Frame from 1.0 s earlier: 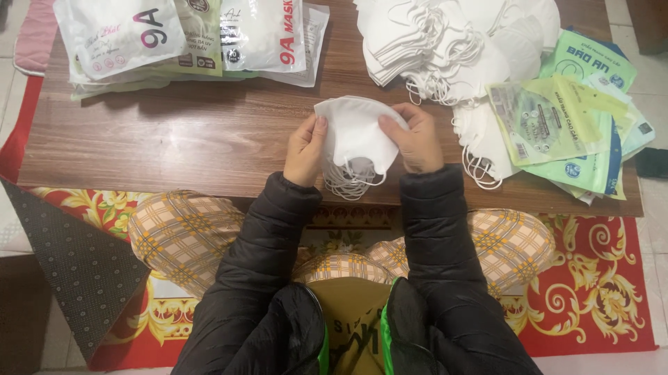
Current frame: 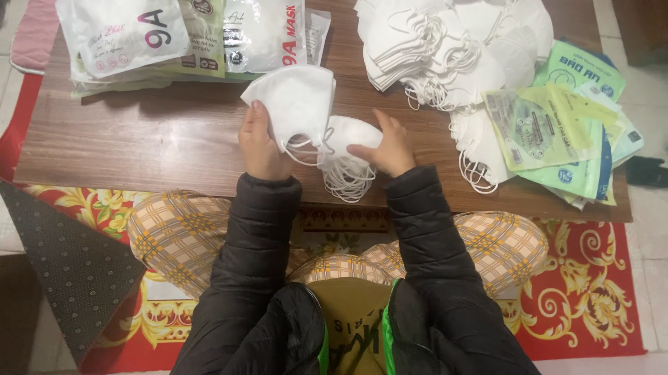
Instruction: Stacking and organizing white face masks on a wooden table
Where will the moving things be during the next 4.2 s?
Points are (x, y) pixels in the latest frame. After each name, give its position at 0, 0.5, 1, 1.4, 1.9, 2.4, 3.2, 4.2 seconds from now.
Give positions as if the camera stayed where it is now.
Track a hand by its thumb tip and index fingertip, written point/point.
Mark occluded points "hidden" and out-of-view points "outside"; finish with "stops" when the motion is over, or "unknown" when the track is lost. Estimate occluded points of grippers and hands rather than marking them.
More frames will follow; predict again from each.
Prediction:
stack of white face masks: (351, 154) (376, 137) (426, 100) (425, 101) (430, 98) stops
white folded face mask: (295, 102) (313, 114) (336, 131) (337, 124) (333, 127) (337, 138) hidden hidden
white folded face mask: hidden hidden (432, 85) (429, 86) (376, 133) (363, 142) (355, 131) hidden
white folded face mask: hidden hidden hidden hidden (435, 88) (435, 88) (436, 87) (361, 139)
left hand: (254, 100)/(270, 93) (274, 105)/(285, 99) (301, 116)/(307, 105) (317, 103)/(324, 97) (322, 111)/(330, 106) (334, 121)/(343, 117) (324, 111)/(332, 107) (331, 118)/(341, 114)
right hand: (348, 150)/(375, 112) (377, 132)/(395, 101) (439, 105)/(462, 76) (439, 101)/(447, 85) (384, 127)/(391, 119) (369, 134)/(376, 131) (442, 101)/(467, 74) (383, 125)/(384, 117)

